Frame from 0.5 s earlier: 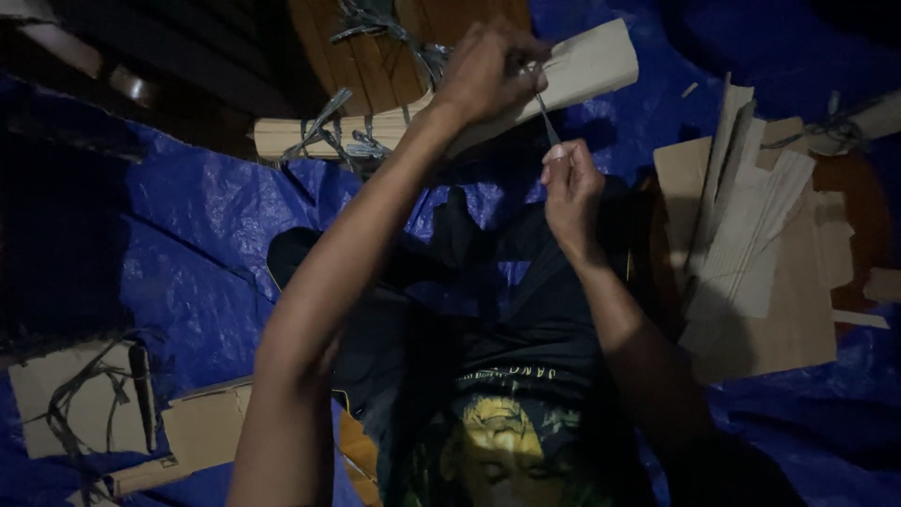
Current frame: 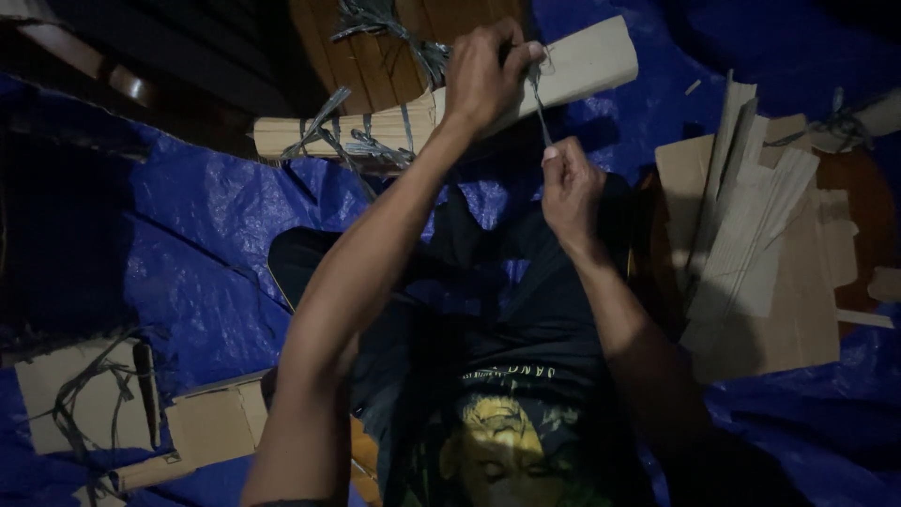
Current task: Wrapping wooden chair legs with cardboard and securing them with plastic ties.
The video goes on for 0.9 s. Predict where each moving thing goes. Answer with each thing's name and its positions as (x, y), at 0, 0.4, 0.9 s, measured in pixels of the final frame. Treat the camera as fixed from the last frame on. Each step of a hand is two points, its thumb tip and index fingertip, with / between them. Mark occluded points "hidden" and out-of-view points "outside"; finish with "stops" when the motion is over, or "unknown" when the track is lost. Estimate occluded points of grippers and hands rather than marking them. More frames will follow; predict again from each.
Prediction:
gray plastic tie strand: (539, 103) (540, 101) (523, 79)
left hand: (542, 46)/(525, 53) (525, 71)/(522, 69) (528, 94)/(523, 85)
right hand: (548, 146)/(549, 160) (560, 126)/(565, 139) (541, 97)/(540, 82)

